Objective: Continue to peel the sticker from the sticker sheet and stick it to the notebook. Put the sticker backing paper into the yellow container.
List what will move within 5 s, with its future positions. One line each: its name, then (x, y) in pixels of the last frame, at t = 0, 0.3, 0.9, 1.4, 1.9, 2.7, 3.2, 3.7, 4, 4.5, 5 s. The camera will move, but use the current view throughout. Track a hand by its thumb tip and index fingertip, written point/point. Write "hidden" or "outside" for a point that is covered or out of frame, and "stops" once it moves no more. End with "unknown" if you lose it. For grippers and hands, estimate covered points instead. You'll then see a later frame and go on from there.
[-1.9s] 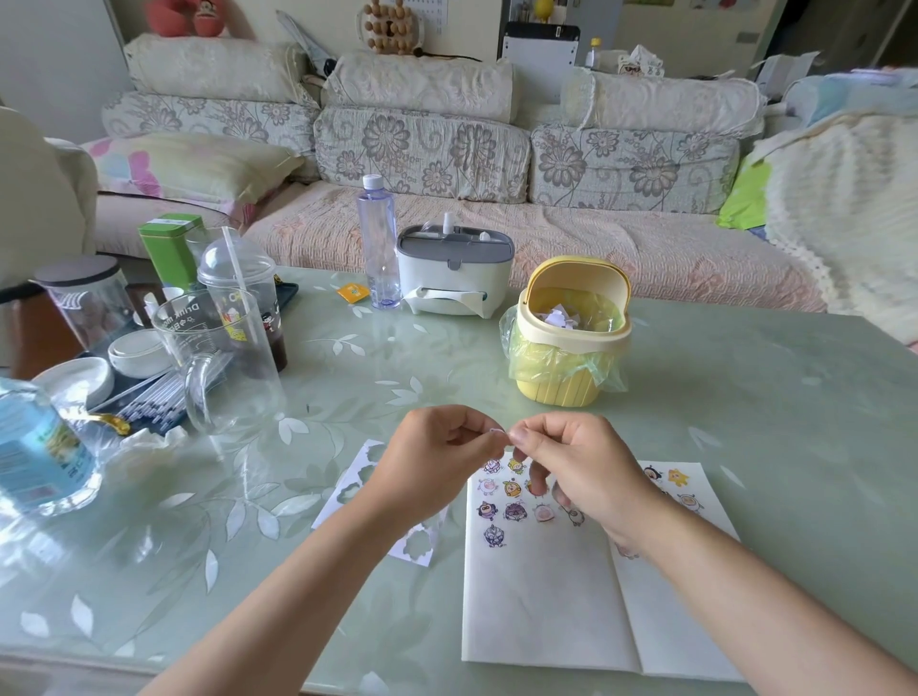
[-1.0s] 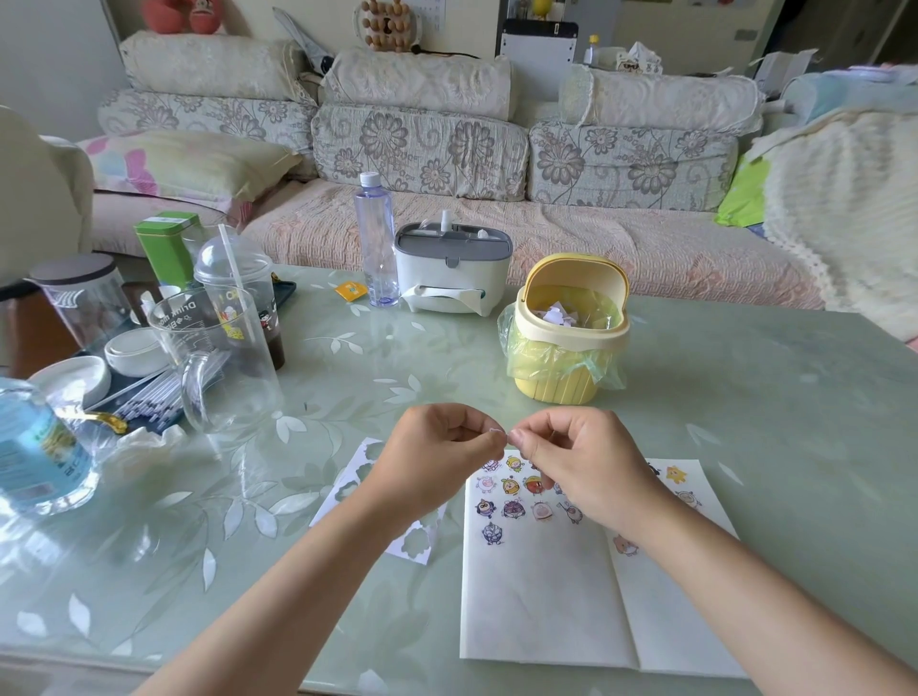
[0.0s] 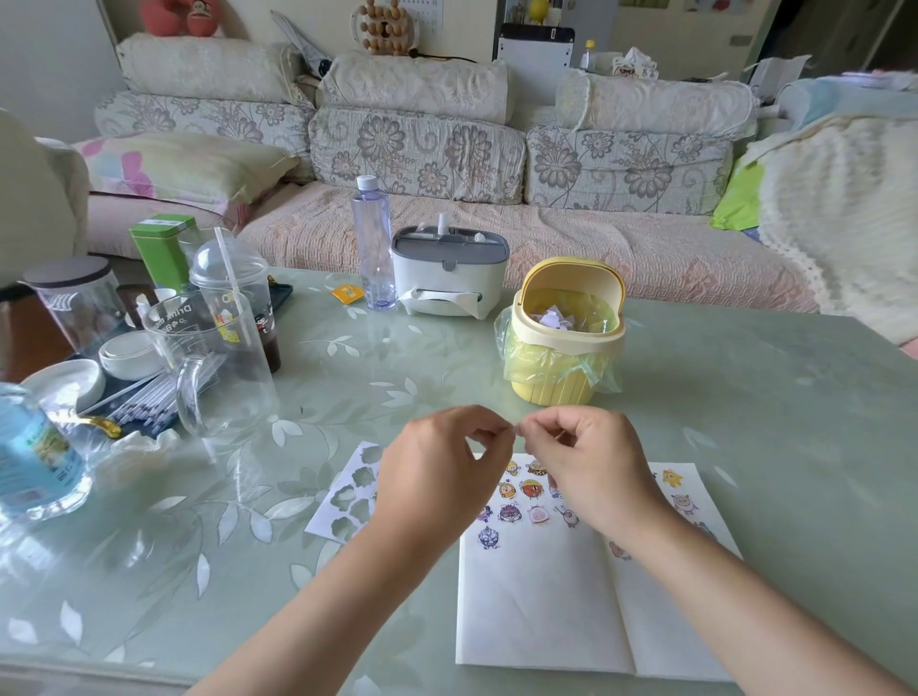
dark-haired cartoon sticker: (515, 428) (513, 430) (516, 432) (514, 435) (507, 431) (541, 413) (533, 393) (496, 368) (493, 376) (514, 406) (518, 431)
small white sticker backing paper: hidden hidden hidden hidden hidden (548, 414) (559, 382) hidden hidden hidden hidden
left hand: (509, 425)/(510, 434) (509, 432)/(513, 448) (505, 432)/(507, 450) (507, 435)/(507, 450) (506, 428)/(506, 445) (535, 413)/(537, 430) (528, 390)/(527, 406) (491, 364)/(496, 381) (489, 375)/(497, 387) (496, 404)/(514, 425) (517, 430)/(516, 447)
right hand: (525, 421)/(515, 438) (521, 432)/(517, 447) (523, 429)/(517, 443) (520, 438)/(516, 448) (508, 425)/(507, 433) (553, 405)/(553, 418) (563, 379)/(555, 381) (569, 299)/(563, 281) (514, 387)/(509, 358) (518, 408)/(518, 413) (527, 423)/(523, 432)

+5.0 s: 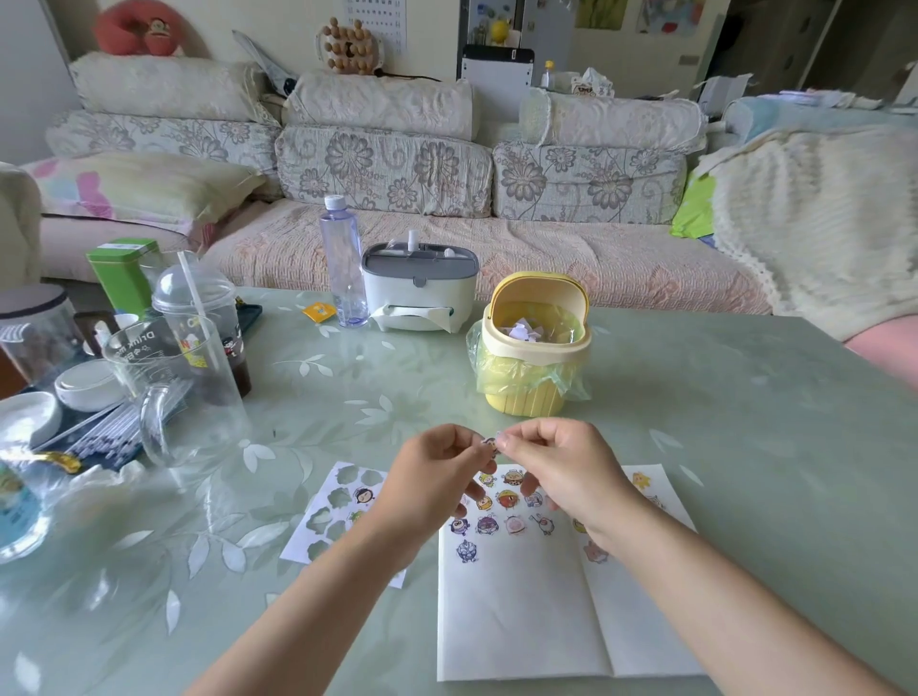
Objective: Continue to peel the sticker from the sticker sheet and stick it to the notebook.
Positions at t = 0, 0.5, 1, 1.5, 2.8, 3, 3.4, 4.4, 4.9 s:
white die-cut sticker sheet: (346, 519) (346, 519) (346, 519) (346, 519) (346, 519) (346, 519) (346, 519) (355, 515) (349, 501)
dark-haired cartoon sticker: (491, 443) (500, 528) (497, 552) stops
left hand: (489, 442)/(489, 459) (484, 541)/(494, 499) (480, 559)/(490, 506) (478, 565)/(493, 546) (474, 594)/(493, 571) (473, 602)/(491, 567) (474, 593)/(490, 562) (356, 527)/(354, 490) (365, 495)/(365, 483)
right hand: (499, 435)/(496, 444) (502, 520)/(516, 542) (495, 542)/(506, 555) (501, 555)/(505, 551) (519, 611)/(500, 553) (517, 611)/(501, 548) (530, 616)/(513, 594) (371, 506)/(369, 498) (381, 491)/(363, 472)

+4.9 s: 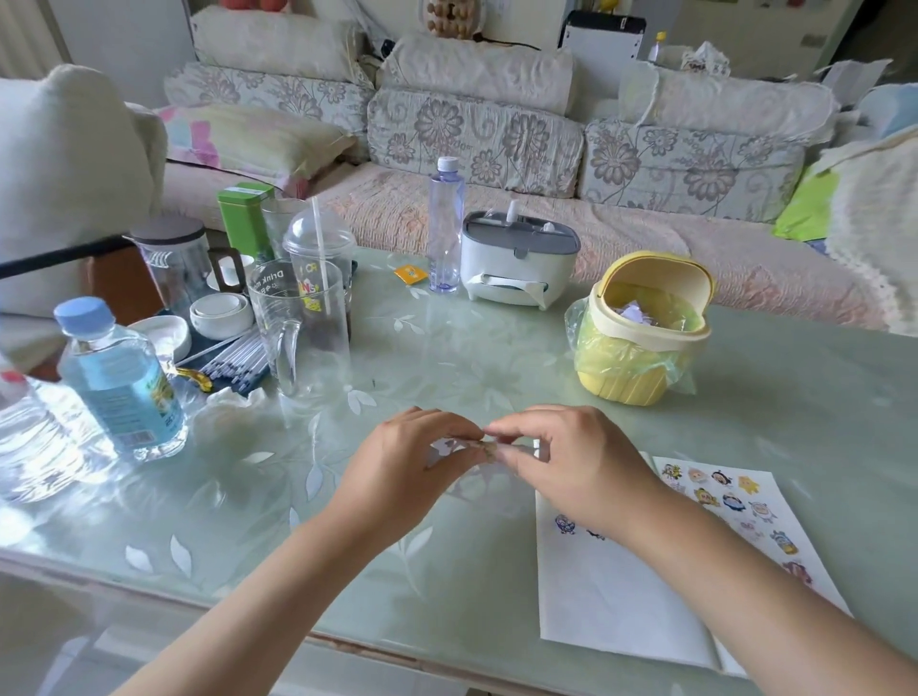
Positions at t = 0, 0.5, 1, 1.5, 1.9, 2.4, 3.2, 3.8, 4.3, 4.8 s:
white die-cut sticker sheet: (468, 453) (478, 423) (478, 433) (481, 430) (473, 427) (483, 435) (465, 497) (460, 494) (462, 486) (478, 483)
yellow-green cartoon sticker: hidden (505, 412) (496, 420) hidden hidden hidden hidden hidden (487, 469) (514, 441)
left hand: (484, 450)/(483, 439) (500, 433)/(494, 440) (488, 426)/(503, 429) (500, 423)/(511, 433) (490, 412)/(508, 431) (498, 424)/(510, 433) (458, 486)/(480, 453) (460, 483)/(488, 454) (452, 484)/(465, 442) (506, 445)/(512, 462)
right hand: (499, 449)/(482, 428) (522, 415)/(512, 402) (497, 424)/(492, 419) (512, 422)/(507, 430) (506, 416)/(499, 409) (516, 420)/(509, 421) (484, 480)/(492, 494) (512, 484)/(504, 493) (503, 473)/(487, 469) (547, 443)/(520, 412)

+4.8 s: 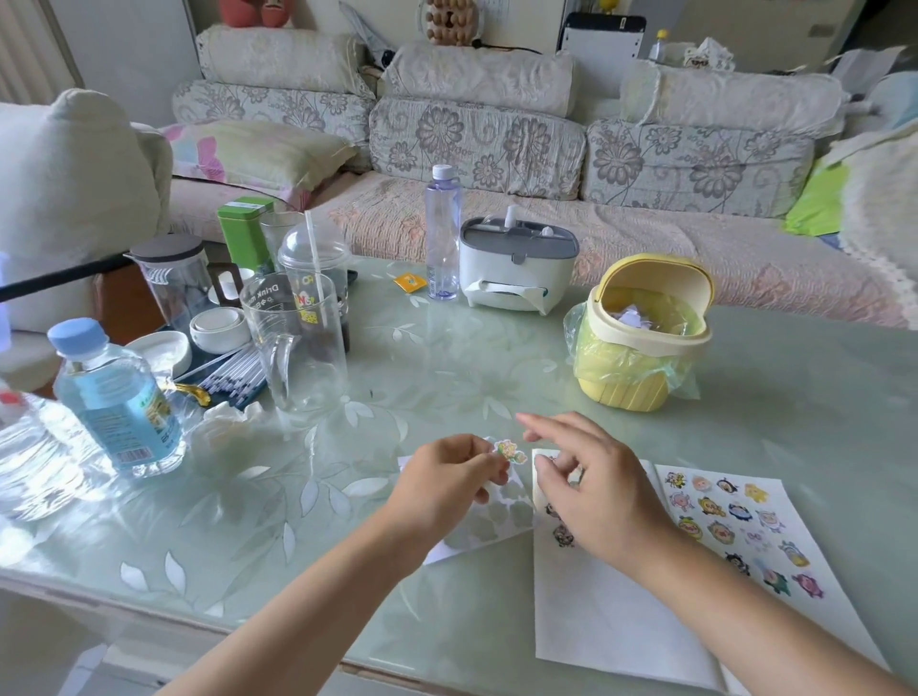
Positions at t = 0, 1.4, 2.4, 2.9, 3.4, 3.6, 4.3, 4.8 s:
yellow-green cartoon sticker: (508, 452) (624, 410) (636, 423) (640, 425) (647, 410) (642, 413) stops
left hand: (499, 457)/(505, 474) (617, 405)/(624, 424) (626, 418)/(625, 443) (628, 421)/(627, 441) (642, 414)/(643, 424) (639, 416)/(649, 430) (635, 420)/(639, 437) (652, 413)/(644, 430)
right hand: (541, 454)/(513, 423) (631, 406)/(624, 413) (646, 416)/(639, 430) (644, 420)/(641, 441) (654, 405)/(646, 427) (650, 412)/(644, 429) (653, 410)/(643, 423) (651, 409)/(641, 419)

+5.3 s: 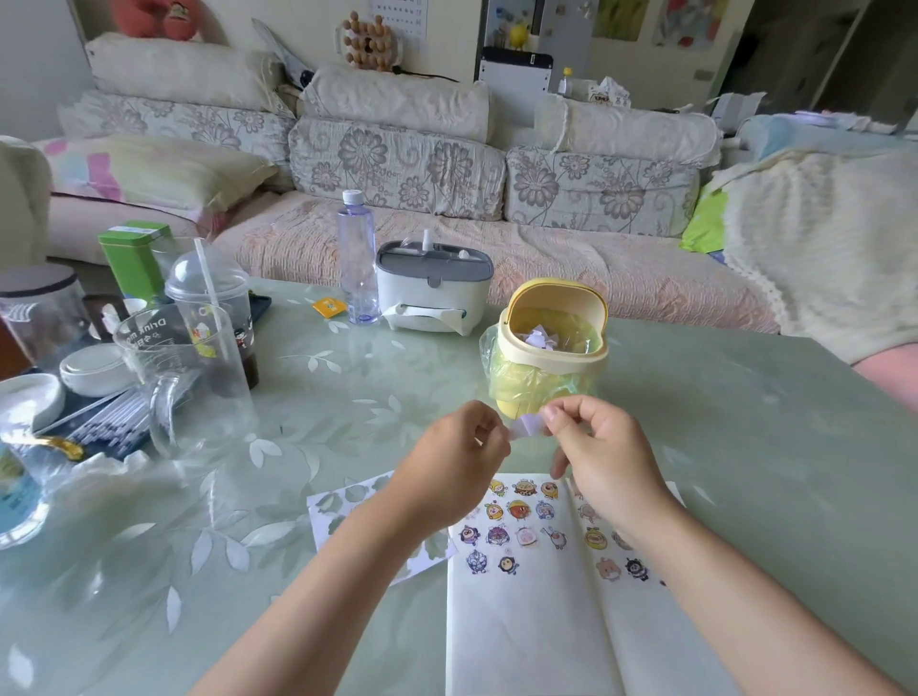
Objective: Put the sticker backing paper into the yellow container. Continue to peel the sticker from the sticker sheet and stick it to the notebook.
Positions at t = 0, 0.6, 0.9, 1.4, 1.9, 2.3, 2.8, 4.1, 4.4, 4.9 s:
yellow-green cartoon sticker: (514, 429) (492, 399) (497, 406) (537, 424) (550, 441) (557, 480) (542, 565) hidden hidden hidden
small white sticker backing paper: (532, 423) (550, 319) hidden hidden hidden hidden hidden hidden hidden hidden
left hand: (500, 426)/(502, 439) (477, 397)/(478, 414) (493, 404)/(489, 421) (514, 407)/(531, 440) (540, 444)/(544, 464) (542, 478)/(548, 498) (524, 571)/(534, 514) (510, 587)/(535, 575) (533, 617)/(531, 569) (537, 620)/(551, 584)
right hand: (551, 408)/(539, 418) (554, 321)/(549, 317) (523, 411)/(518, 394) (540, 420)/(547, 432) (568, 437)/(556, 450) (556, 476)/(558, 492) (542, 555)/(549, 570) (569, 601)/(542, 576) (569, 611)/(549, 580) (569, 606)/(540, 560)

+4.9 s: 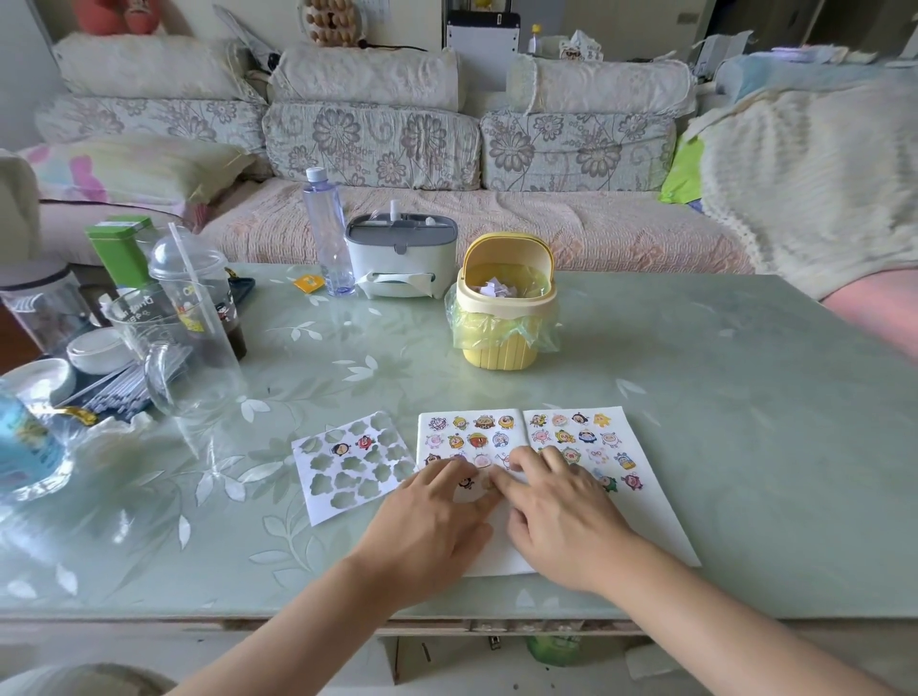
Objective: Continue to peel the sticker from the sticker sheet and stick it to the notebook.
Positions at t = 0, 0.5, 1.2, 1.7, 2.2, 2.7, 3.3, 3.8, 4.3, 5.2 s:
white die-cut sticker sheet: (354, 465) (354, 465) (354, 465) (354, 465) (354, 465) (354, 465) (338, 474) (325, 480) (327, 462) (367, 436)
yellow-green cartoon sticker: hidden (491, 482) hidden hidden hidden hidden hidden hidden (446, 480) hidden
left hand: (486, 518)/(501, 492) (472, 486)/(481, 490) (456, 461)/(457, 410) (465, 445)/(455, 415) (460, 443)/(458, 402) (424, 453)/(427, 410) (332, 477)/(324, 426) (318, 467)/(318, 448) (319, 423)/(331, 419) (345, 391)/(359, 394)
right hand: (512, 505)/(494, 476) (520, 517)/(506, 494) (467, 450)/(467, 406) (491, 529)/(479, 464) (466, 443)/(463, 399) (459, 448)/(455, 402) (360, 451)/(355, 418) (340, 457)/(331, 439) (365, 417)/(326, 403) (353, 384)/(354, 386)

